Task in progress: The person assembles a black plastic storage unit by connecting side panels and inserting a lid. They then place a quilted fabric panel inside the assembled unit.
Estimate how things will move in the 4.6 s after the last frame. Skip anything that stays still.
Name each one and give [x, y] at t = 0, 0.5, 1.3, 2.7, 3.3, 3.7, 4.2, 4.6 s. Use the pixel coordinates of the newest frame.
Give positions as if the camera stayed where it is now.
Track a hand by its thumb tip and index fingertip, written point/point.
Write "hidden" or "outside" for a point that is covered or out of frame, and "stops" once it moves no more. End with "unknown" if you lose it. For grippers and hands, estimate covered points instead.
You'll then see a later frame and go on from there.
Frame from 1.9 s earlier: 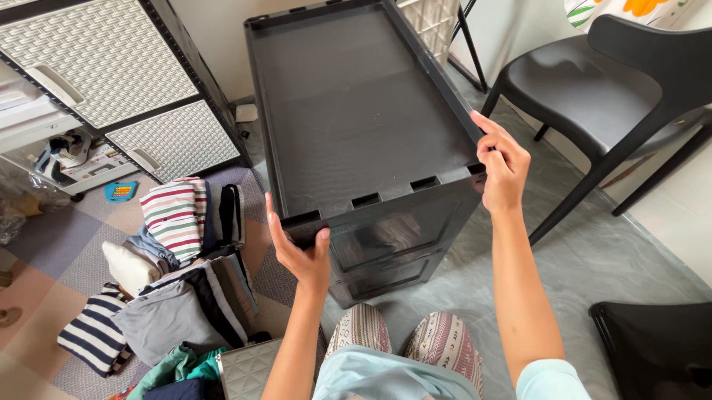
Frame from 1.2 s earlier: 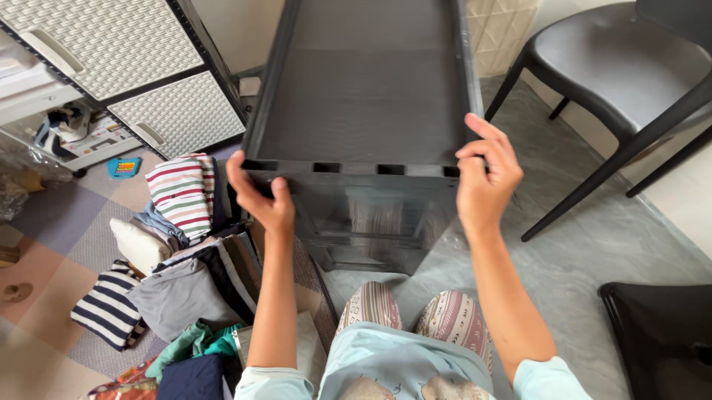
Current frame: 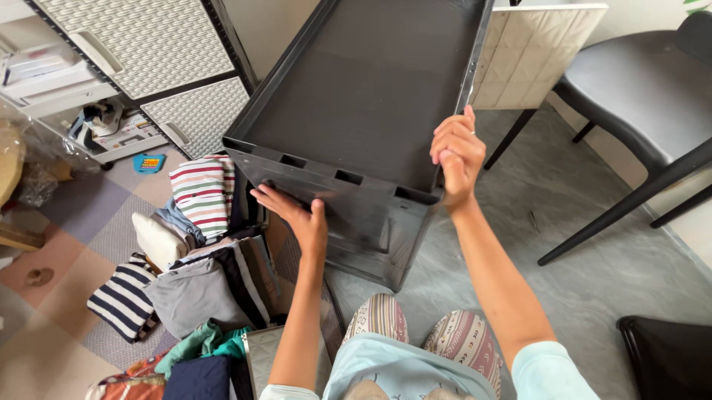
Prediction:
black plastic cabinet with beige doors: [362, 122] [363, 113] [376, 120] [429, 110] [402, 128] [407, 124] [434, 110] [428, 124]
left hand: [322, 200]/[260, 186] [289, 175]/[248, 149] [346, 200]/[292, 169] [452, 134]/[440, 104] [431, 161]/[435, 136] [436, 182]/[427, 170] [453, 130]/[446, 105] [450, 159]/[441, 135]
right hand: [444, 154]/[440, 161] [391, 159]/[393, 164] [397, 158]/[411, 137] [458, 122]/[489, 86] [435, 187]/[447, 184] [451, 165]/[498, 138] [462, 123]/[478, 91] [464, 139]/[510, 104]

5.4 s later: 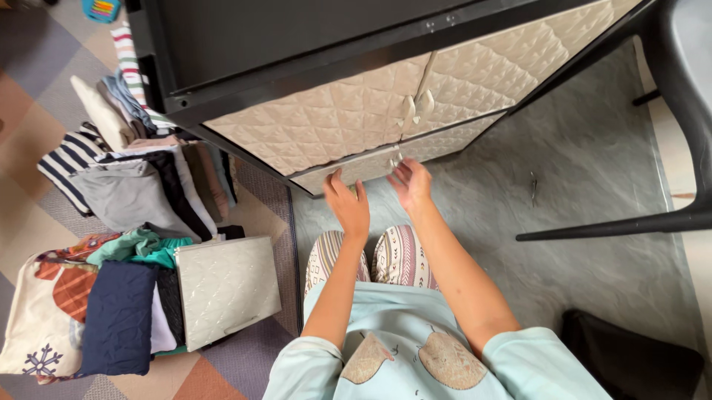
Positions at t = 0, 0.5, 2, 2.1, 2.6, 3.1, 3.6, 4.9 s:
black plastic cabinet with beige doors: [373, 67] [366, 75] [372, 11] [382, 13] outside outside outside outside
left hand: [360, 181]/[337, 167] [351, 189]/[347, 179] [337, 74]/[331, 31] [353, 52]/outside [357, 57]/[347, 7] [348, 67]/[339, 11] [238, 91]/[158, 62] [255, 187]/[192, 163]
right hand: [409, 160]/[405, 157] [400, 173]/[403, 167] outside/[458, 11] outside outside outside [349, 47]/outside [333, 123]/[315, 93]

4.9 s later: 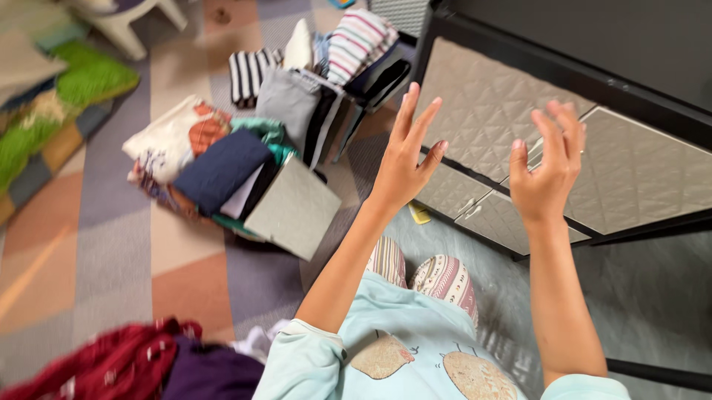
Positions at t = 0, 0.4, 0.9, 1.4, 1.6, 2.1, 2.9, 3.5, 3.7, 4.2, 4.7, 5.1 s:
left hand: [446, 145]/[438, 102] [431, 170]/[422, 135] [498, 8]/outside outside outside outside outside outside outside outside outside outside
right hand: [520, 146]/[533, 119] [507, 176]/[513, 153] [559, 19]/outside outside outside outside outside outside outside outside outside [672, 23]/[652, 35]

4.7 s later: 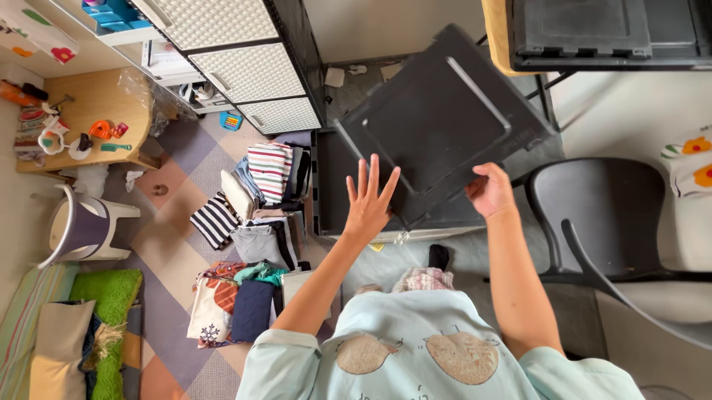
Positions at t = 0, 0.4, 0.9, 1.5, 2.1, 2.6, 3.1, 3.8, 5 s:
black square plastic panel: [442, 128] [397, 164] [405, 164] stops
black square plastic panel: [584, 22] [584, 22] [584, 22] [584, 22] [584, 22] [574, 16] [557, 44] [434, 159] [414, 134]
left hand: [388, 208]/[398, 170] [357, 227]/[365, 198] [353, 208]/[360, 181] [462, 134]/[457, 114] [517, 54]/[508, 49] [527, 51]/[516, 53] [507, 93]/[496, 83] [380, 216]/[377, 214] [378, 191]/[359, 175]
right hand: [478, 168]/[482, 170] [434, 184]/[431, 185] [430, 189]/[421, 207] [520, 117]/[512, 115] [576, 59]/[578, 53] [586, 53]/[574, 56] [563, 92]/[557, 92] [443, 205]/[441, 204] [438, 179]/[436, 197]

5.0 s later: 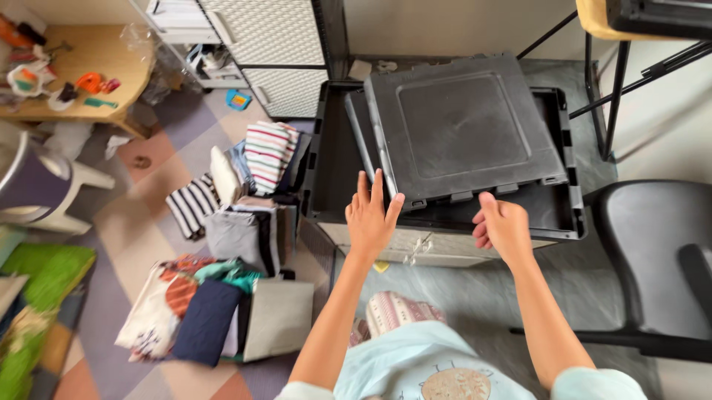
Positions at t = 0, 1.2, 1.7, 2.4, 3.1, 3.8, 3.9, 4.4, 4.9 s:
black plastic cabinet with beige doors: [443, 172] [443, 172] [438, 190] [462, 193] [474, 203] [470, 212] stops
black square plastic panel: [462, 128] [481, 147] [481, 147] [481, 147] [481, 147] [485, 162] [491, 158] [505, 141] [501, 160]
left hand: [400, 199]/[376, 173] [332, 201]/[334, 181] [356, 135]/[354, 101] [347, 131]/[351, 104] [359, 151]/[361, 130] [334, 167]/[346, 144] [334, 169]/[345, 149] [391, 162]/[399, 141] [414, 149]/[401, 114]
right hand: [486, 195]/[478, 221] [349, 187]/[349, 174] [346, 209]/[351, 207] [359, 229]/[374, 244] [426, 225]/[438, 246] [498, 242]/[491, 255] [509, 241]/[509, 245] [504, 219]/[538, 216] [480, 239]/[544, 224]

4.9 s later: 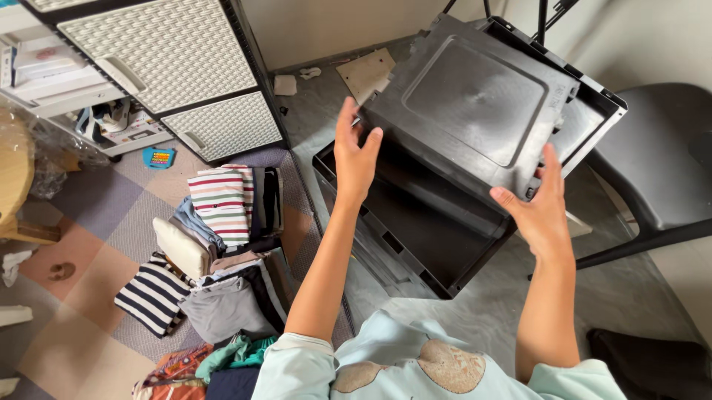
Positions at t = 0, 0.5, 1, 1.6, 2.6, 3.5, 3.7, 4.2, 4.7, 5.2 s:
black square plastic panel: [473, 102] [448, 96] [436, 90] [467, 97] [445, 125] [418, 127] [421, 127] [428, 122] [417, 124] [357, 102]
left hand: [379, 129]/[349, 98] [382, 122]/[368, 105] [331, 102]/[332, 84] [348, 113]/[341, 89] [319, 136]/[312, 115] [331, 153]/[304, 128] [331, 153]/[305, 129] [346, 161]/[323, 136] [361, 173]/[346, 156] [313, 110]/[300, 106]
right hand: [490, 192]/[546, 147] [449, 217]/[482, 167] [540, 167]/[551, 144] [531, 158]/[538, 129] [470, 221]/[503, 197] [446, 222]/[482, 201] [447, 224]/[485, 201] [448, 216]/[479, 193] [457, 219]/[478, 196] [532, 112]/[466, 99]

